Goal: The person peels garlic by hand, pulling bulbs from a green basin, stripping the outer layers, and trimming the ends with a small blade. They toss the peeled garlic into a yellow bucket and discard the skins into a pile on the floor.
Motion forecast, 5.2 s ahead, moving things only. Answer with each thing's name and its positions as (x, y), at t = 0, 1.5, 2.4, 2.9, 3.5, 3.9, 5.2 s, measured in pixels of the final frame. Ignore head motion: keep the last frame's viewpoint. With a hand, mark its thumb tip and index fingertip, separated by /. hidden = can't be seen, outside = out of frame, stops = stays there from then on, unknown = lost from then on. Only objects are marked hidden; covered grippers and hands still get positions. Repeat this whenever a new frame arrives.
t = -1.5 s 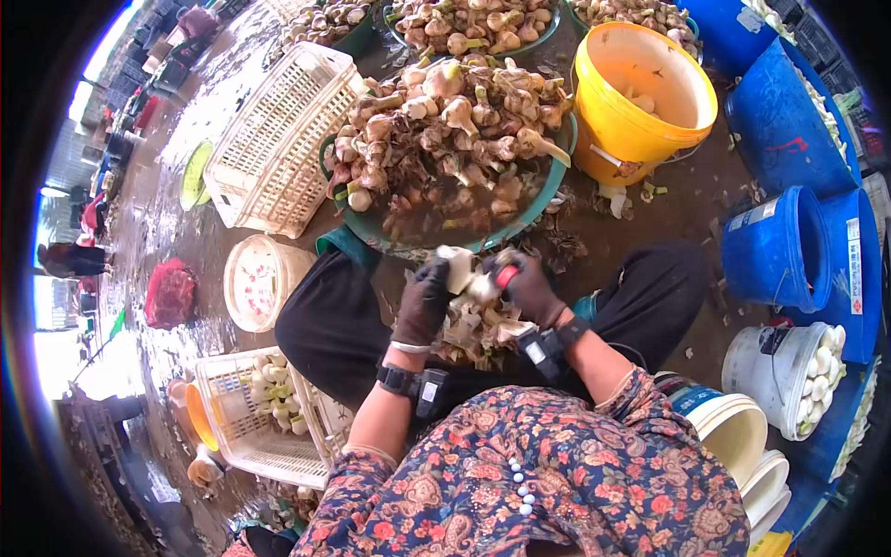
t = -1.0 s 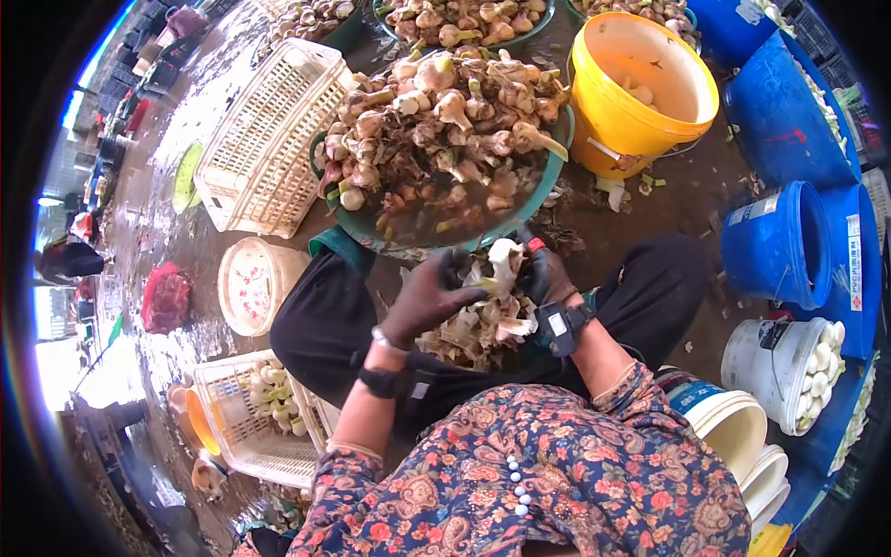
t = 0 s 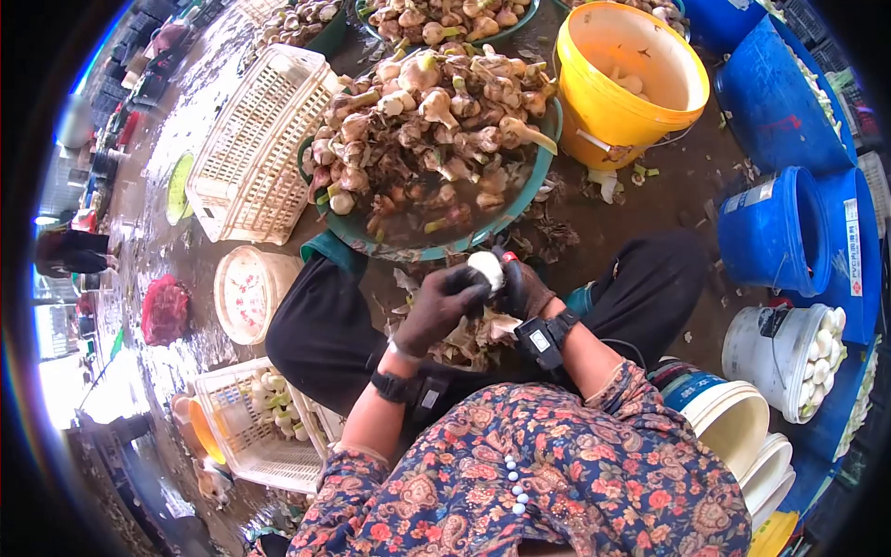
garlic bulb with green stem: hidden (466, 273) (493, 275) (476, 275) (451, 274) (504, 249) (495, 258)
small blade with red band: (507, 258) (483, 270) (510, 251) (502, 270) (470, 322) (537, 240) (523, 235)
left hand: (487, 296)/(485, 291) (480, 289)/(467, 270) (475, 294)/(464, 255) (453, 269)/(454, 262) (440, 262)/(448, 261) (420, 287)/(429, 281) (477, 325)/(475, 312)
right hand: (488, 264)/(480, 255) (474, 263)/(481, 265) (488, 271)/(483, 270) (480, 267)/(471, 266) (465, 310)/(450, 276) (527, 228)/(524, 244) (511, 229)/(501, 235)

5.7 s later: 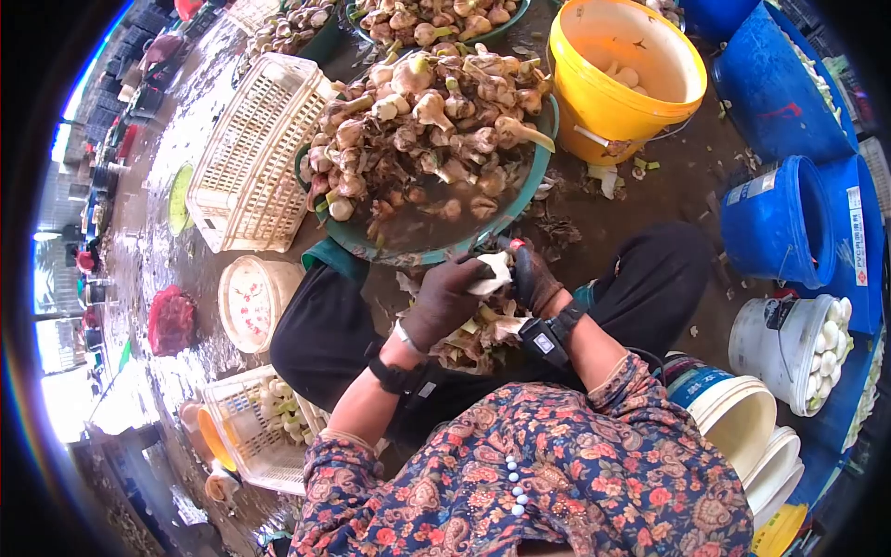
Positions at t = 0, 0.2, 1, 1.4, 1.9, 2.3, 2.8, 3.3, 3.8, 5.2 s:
garlic bulb with green stem: (493, 269) (508, 246) (648, 10) hidden hidden hidden hidden hidden hidden hidden
small brownish garlic bulb: hidden hidden hidden (468, 256) (477, 267) (487, 283) (481, 281) (478, 281) (477, 291) hidden
small blade with red band: (512, 245) (533, 241) (533, 211) (488, 255) (509, 265) (500, 266) (502, 267) (492, 286) (494, 277) (506, 263)
left hand: (493, 291)/(489, 272) (460, 325)/(461, 304) (473, 215)/(473, 207) (483, 270)/(472, 244) (492, 282)/(468, 244) (476, 286)/(474, 268) (456, 270)/(458, 262) (460, 274)/(463, 270) (465, 292)/(461, 282) (414, 288)/(407, 286)
right hand: (502, 249)/(482, 257) (520, 235)/(495, 238) (531, 187)/(522, 205) (478, 244)/(488, 248) (493, 260)/(476, 261) (486, 272)/(477, 272) (485, 263)/(481, 285) (471, 287)/(470, 283) (474, 282)/(472, 287) (495, 253)/(496, 263)

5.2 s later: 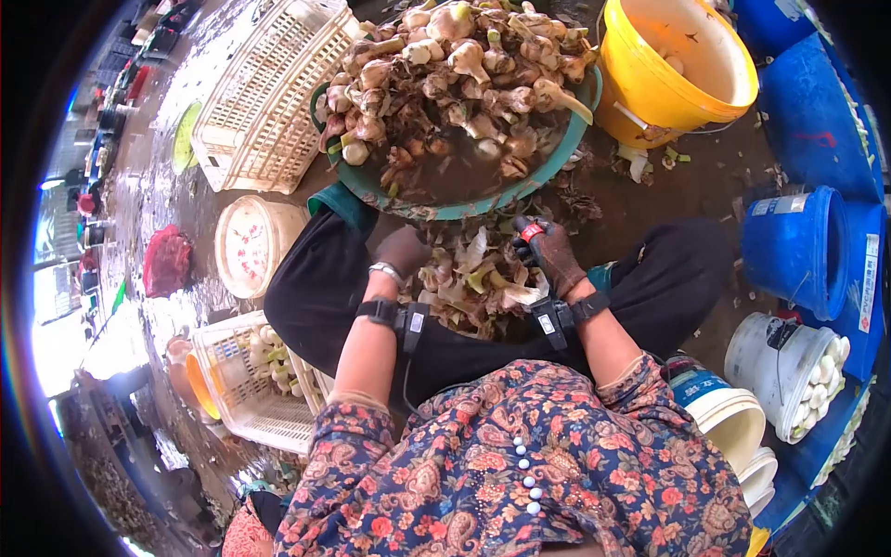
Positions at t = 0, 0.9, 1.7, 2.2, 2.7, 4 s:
garlic bulb: hidden hidden (510, 195) (509, 214) (502, 220) (503, 219)
small blade with red band: (529, 231) (523, 236) (541, 208) (547, 232) (527, 243) (517, 243)
left hand: (426, 244)/(417, 241) (241, 217)/(221, 223) (514, 204)/(514, 173) (500, 237)/(494, 190) (504, 242)/(498, 207) (491, 234)/(487, 228)
right hand: (519, 219)/(518, 229) (513, 224)/(513, 227) (539, 190)/(524, 205) (528, 218)/(507, 206) (512, 230)/(505, 200) (506, 226)/(509, 206)

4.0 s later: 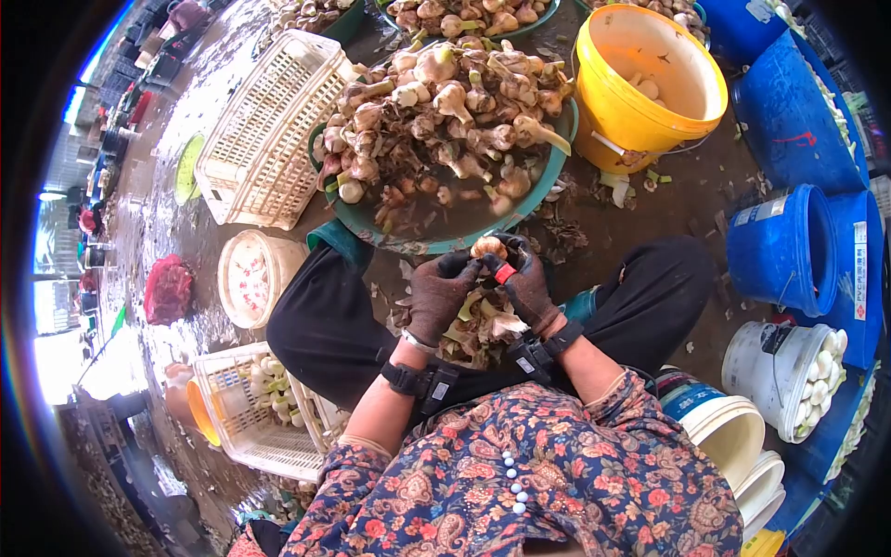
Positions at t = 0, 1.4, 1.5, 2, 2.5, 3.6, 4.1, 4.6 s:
left hand: (476, 264)/(472, 260) (470, 269)/(465, 262) (470, 269)/(467, 264) (443, 254)/(439, 264) (465, 268)/(461, 270) (467, 267)/(469, 265) stops
right hand: (489, 256)/(492, 238) (487, 264)/(487, 248) (485, 267)/(489, 249) (494, 261)/(483, 251) (487, 274)/(490, 256) (502, 259)/(478, 254) (495, 263)/(476, 253) (501, 261)/(474, 263)

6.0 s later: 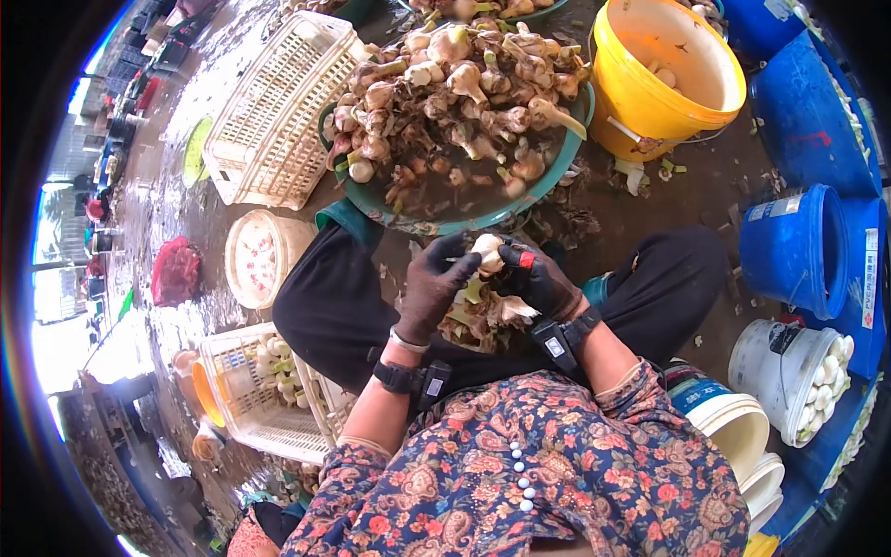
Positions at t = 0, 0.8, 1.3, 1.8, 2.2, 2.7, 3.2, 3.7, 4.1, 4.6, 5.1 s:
garlic bulb: (487, 253) (489, 254) (486, 262) (485, 268) (482, 271) (480, 259) (482, 264) (479, 278) (481, 273) (476, 282) (481, 271)
small blade with red band: (521, 259) (522, 261) (522, 267) (517, 271) (517, 275) (512, 270) (504, 272) (501, 291) (496, 294) (513, 288) (508, 275)
left hand: (470, 251)/(469, 247) (473, 263)/(473, 252) (465, 266)/(471, 261) (467, 268)/(467, 265) (467, 268)/(470, 274) (458, 257)/(468, 251) (464, 261)/(463, 261) (461, 260)/(459, 264) (472, 268)/(473, 259) (432, 257)/(441, 257) (465, 267)/(463, 259)
right hand: (509, 244)/(484, 241) (509, 250)/(485, 240) (504, 257)/(480, 251) (501, 261)/(479, 252) (498, 268)/(475, 258) (499, 262)/(479, 237) (484, 264)/(474, 256) (480, 292)/(470, 275) (480, 294)/(474, 268) (486, 297)/(469, 264) (491, 275)/(472, 254)

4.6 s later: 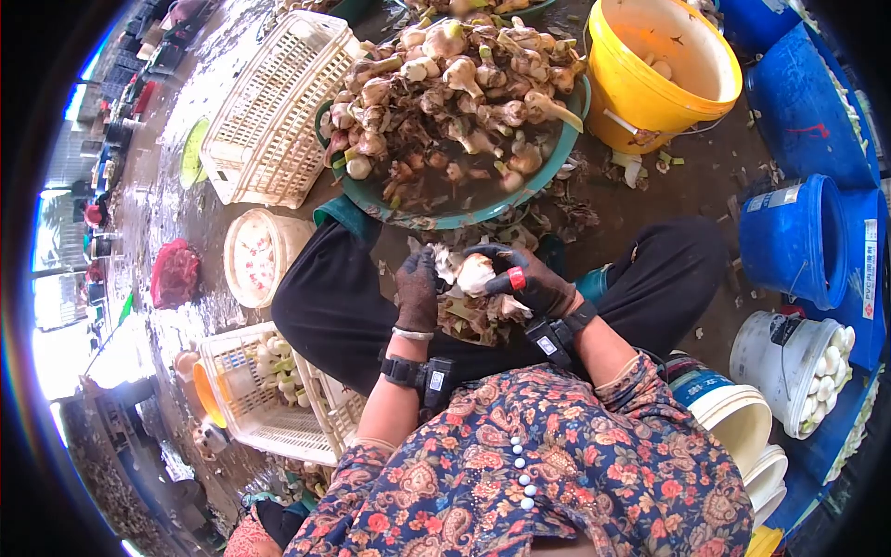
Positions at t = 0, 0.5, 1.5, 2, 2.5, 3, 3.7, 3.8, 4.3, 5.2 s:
garlic bulb: (475, 274) (479, 264) (488, 255) (495, 263) (492, 267) (489, 273) (483, 283) (480, 287) (467, 254) (463, 265)
small blade with red band: (512, 280) (507, 267) (524, 257) (507, 277) (510, 278) (513, 278) (513, 275) (513, 279) (492, 271) (490, 277)
left hand: (430, 251)/(439, 251) (464, 261)/(461, 252) (428, 237)/(429, 237) (476, 269)/(470, 254) (467, 272)/(468, 261) (463, 272)/(469, 259) (480, 259)/(480, 255) (475, 251)/(479, 256) (461, 251)/(470, 245) (459, 257)/(464, 249)
right hand: (485, 290)/(468, 257) (490, 267)/(471, 247) (501, 255)/(483, 253) (489, 278)/(491, 258) (488, 284)/(487, 267) (493, 284)/(486, 273) (494, 269)/(477, 280) (490, 276)/(474, 284) (477, 264)/(473, 248) (478, 270)/(479, 269)

